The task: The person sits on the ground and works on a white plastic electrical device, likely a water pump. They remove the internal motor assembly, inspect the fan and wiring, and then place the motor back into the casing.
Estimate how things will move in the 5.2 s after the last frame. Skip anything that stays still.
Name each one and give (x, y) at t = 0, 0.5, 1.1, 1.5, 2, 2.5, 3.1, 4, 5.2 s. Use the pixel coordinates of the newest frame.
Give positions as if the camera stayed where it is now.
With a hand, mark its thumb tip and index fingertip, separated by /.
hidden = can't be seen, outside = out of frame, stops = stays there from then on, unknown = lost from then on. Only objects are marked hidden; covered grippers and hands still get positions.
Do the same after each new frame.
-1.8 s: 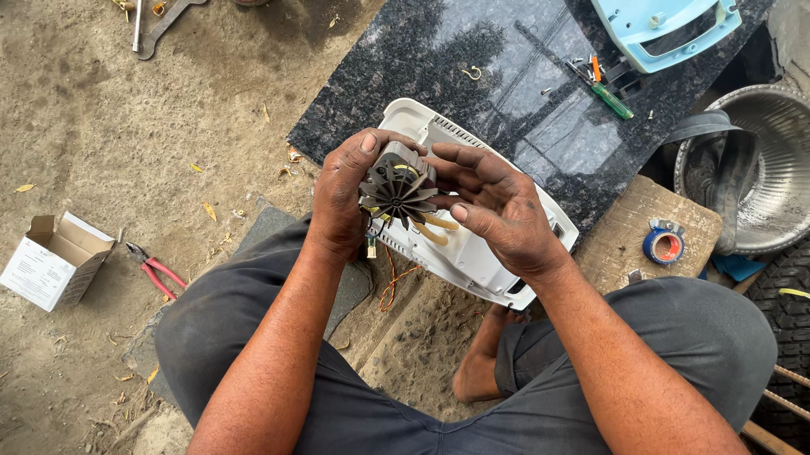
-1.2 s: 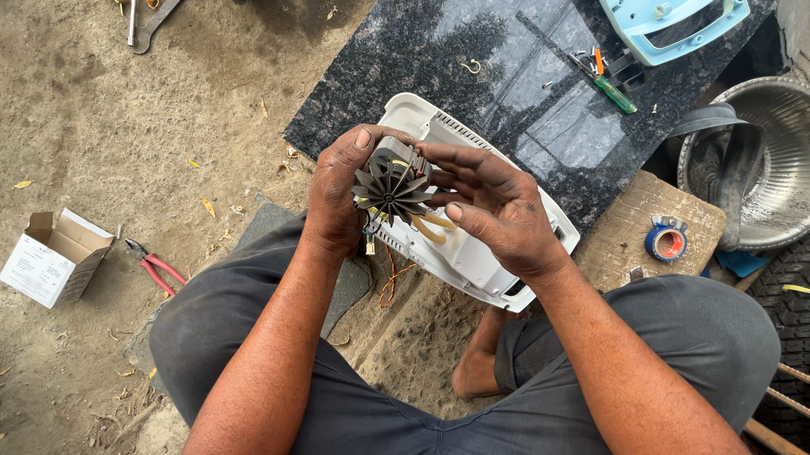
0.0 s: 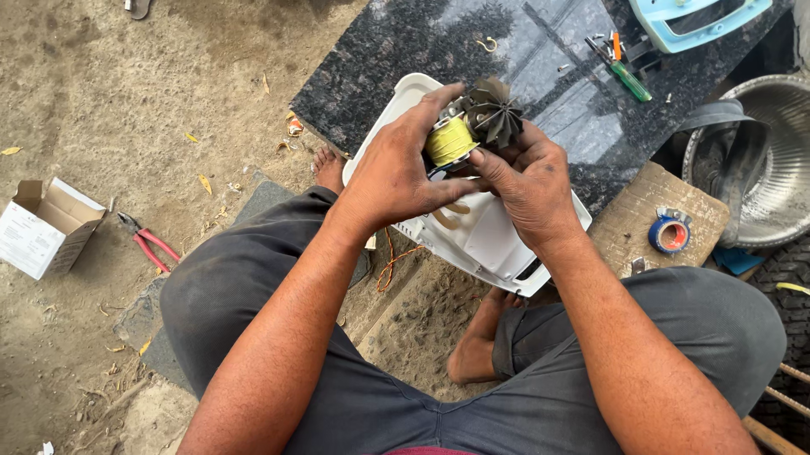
motor assembly with black fan and yellow coil: (466, 129) (452, 124) (441, 147) (422, 151) (411, 164) (409, 158) (407, 161) (411, 158) (457, 145)
white plastic casing: (468, 202) (468, 203) (476, 196) (476, 200) (471, 198) (461, 201) (452, 196) (443, 194) (455, 231)
left hand: (473, 186)/(455, 90) (459, 164)/(444, 104) (447, 180)/(418, 136) (432, 180)/(397, 142) (412, 196)/(382, 164) (415, 193)/(373, 163) (409, 196)/(378, 162) (415, 192)/(384, 149) (461, 176)/(435, 127)
right hand: (477, 156)/(480, 127) (503, 158)/(521, 153) (504, 149)/(513, 164) (494, 148)/(504, 165) (482, 144)/(499, 161) (471, 144)/(491, 157) (472, 146)/(490, 161) (474, 147)/(490, 162) (472, 177)/(458, 145)

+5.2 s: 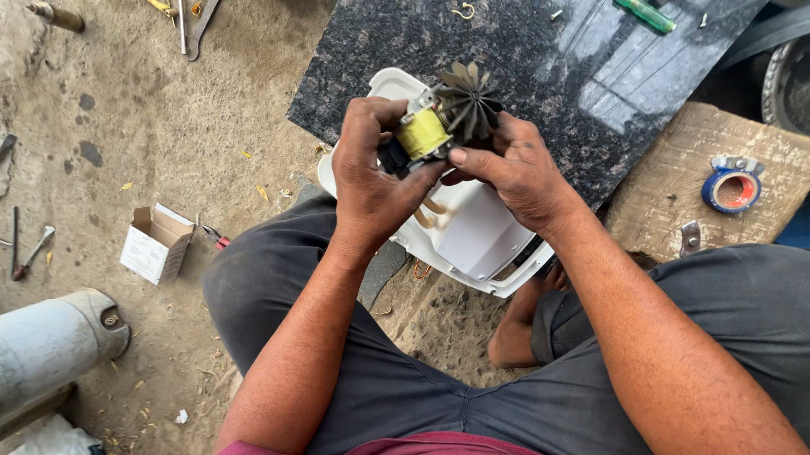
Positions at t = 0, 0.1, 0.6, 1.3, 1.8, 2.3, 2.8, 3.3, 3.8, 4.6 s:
motor assembly with black fan and yellow coil: (438, 124) (438, 129) (434, 139) (456, 134) (457, 146) (458, 150) (434, 183) (405, 158) (420, 180) (420, 151)
white plastic casing: (449, 205) (449, 205) (449, 205) (449, 205) (449, 205) (449, 205) (449, 205) (449, 205) (449, 205) (480, 170)
left hand: (446, 155)/(405, 110) (450, 165)/(405, 117) (437, 186)/(401, 118) (410, 117)/(436, 99) (427, 133)/(458, 117) (437, 134)/(438, 126) (441, 234)/(423, 135) (443, 197)/(386, 157) (460, 205)/(400, 179) (430, 176)/(404, 131)
right hand: (457, 155)/(447, 122) (459, 157)/(451, 126) (455, 171)/(454, 119) (474, 161)/(469, 108) (457, 192)/(455, 106) (498, 143)/(466, 111) (460, 169)/(453, 137) (494, 123)/(470, 105) (467, 125)/(455, 105) (516, 127)/(541, 126)

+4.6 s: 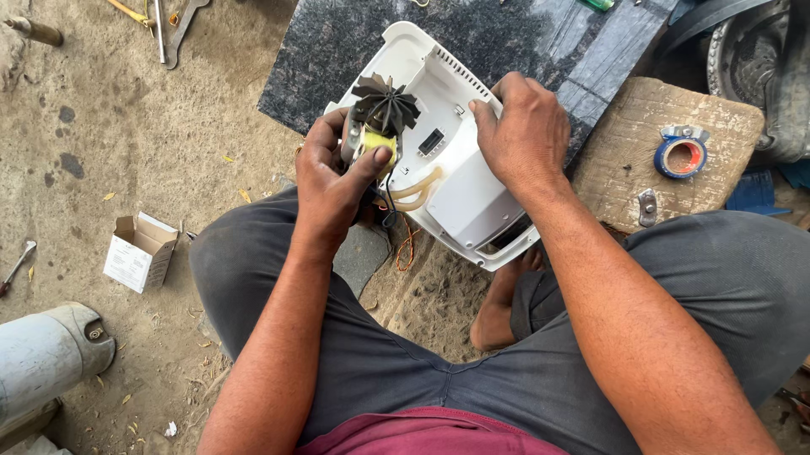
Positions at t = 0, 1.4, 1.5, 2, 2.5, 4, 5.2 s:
motor assembly with black fan and yellow coil: (376, 130) (417, 113) (420, 107) (447, 97) (499, 86) (463, 136) (469, 152)
white plastic casing: (443, 152) (440, 174) (440, 174) (440, 174) (458, 168) (476, 173) (475, 178)
left hand: (384, 151)/(362, 113) (397, 113)/(411, 87) (398, 110)/(413, 84) (413, 93)/(443, 75) (440, 80)/(428, 69) (430, 75)/(435, 56) (431, 83)/(433, 60)
right hand: (474, 109)/(497, 106) (437, 155)/(434, 106) (434, 145)/(431, 101) (446, 133)/(455, 74) (498, 94)/(509, 56) (488, 166)/(437, 107) (494, 178)/(446, 120)

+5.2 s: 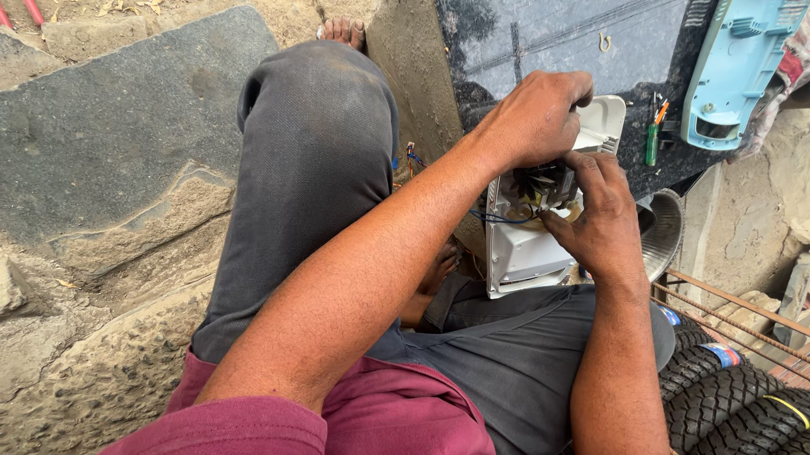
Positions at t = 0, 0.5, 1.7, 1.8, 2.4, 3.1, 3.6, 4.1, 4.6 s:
left hand: (566, 115)/(580, 101) (563, 114)/(573, 101) (515, 127)/(524, 120) (515, 127)/(524, 121) (509, 128)/(525, 118) (508, 127)/(526, 115) (513, 126)/(530, 115) (509, 124)/(530, 111) (509, 118)/(528, 111)
right hand: (544, 217)/(564, 156) (558, 187)/(586, 156) (541, 196)/(572, 171) (534, 195)/(569, 168) (550, 196)/(582, 176) (613, 176)/(620, 174) (635, 183)/(643, 173) (549, 196)/(592, 156) (535, 199)/(576, 161)

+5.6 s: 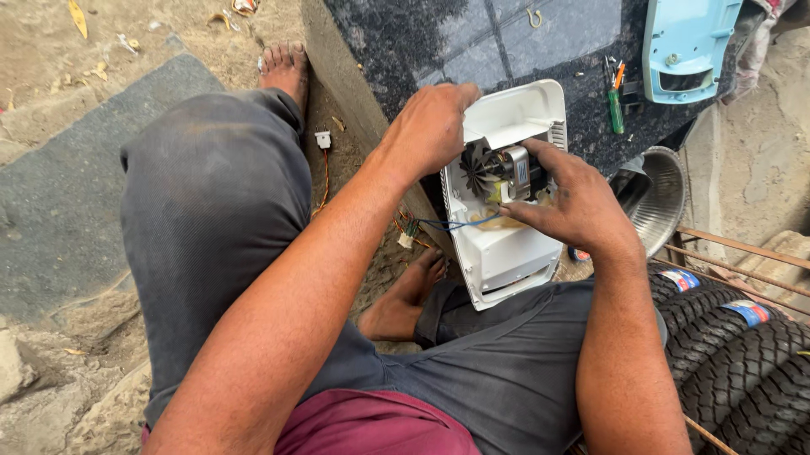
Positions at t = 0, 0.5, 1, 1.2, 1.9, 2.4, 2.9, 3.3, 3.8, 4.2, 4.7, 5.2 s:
motor assembly with black fan and yellow coil: (508, 173) (507, 173) (511, 178) (505, 175) (527, 168) stops
white plastic casing: (505, 196) (505, 200) (509, 200) (506, 199) (499, 194) (496, 200) (483, 192) (479, 190) (479, 184) stops
left hand: (460, 120)/(472, 106) (454, 122)/(474, 106) (459, 125)/(480, 109) (457, 120)/(477, 108) (467, 100)/(462, 83) (512, 187)/(513, 171) (486, 198)/(489, 188) (484, 195)/(487, 180) (489, 174)/(505, 159) (490, 161)/(506, 136) (476, 168)/(490, 141) (475, 170)/(516, 123)
right hand: (510, 209)/(530, 139) (502, 203)/(523, 152) (508, 209)/(529, 164) (498, 206)/(523, 160) (549, 208)/(558, 189) (528, 219)/(535, 203) (524, 213)/(533, 198) (510, 215)/(524, 199) (526, 207)/(539, 191) (521, 210)/(535, 193) (519, 211)/(532, 189) (512, 216)/(531, 178)

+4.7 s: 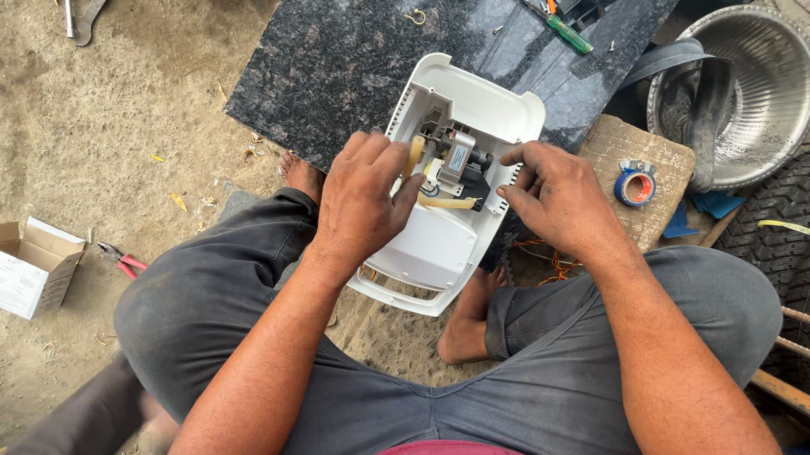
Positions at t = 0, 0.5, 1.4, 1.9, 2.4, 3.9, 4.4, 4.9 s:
white plastic casing: (439, 186) (442, 187) (451, 187) (446, 188) (450, 179) stops
left hand: (420, 179)/(416, 149) (418, 181)/(422, 123) (456, 216)/(453, 187) (421, 198)/(410, 189) (427, 174)/(418, 162) (446, 185)/(430, 148) (465, 210)/(452, 189) (470, 193)/(459, 187)
right hand: (503, 192)/(505, 163) (497, 200)/(497, 154) (503, 192)/(502, 154) (492, 184)/(504, 170) (441, 200)/(460, 202) (509, 145)/(515, 147) (504, 154)/(526, 124) (499, 159)/(510, 125)

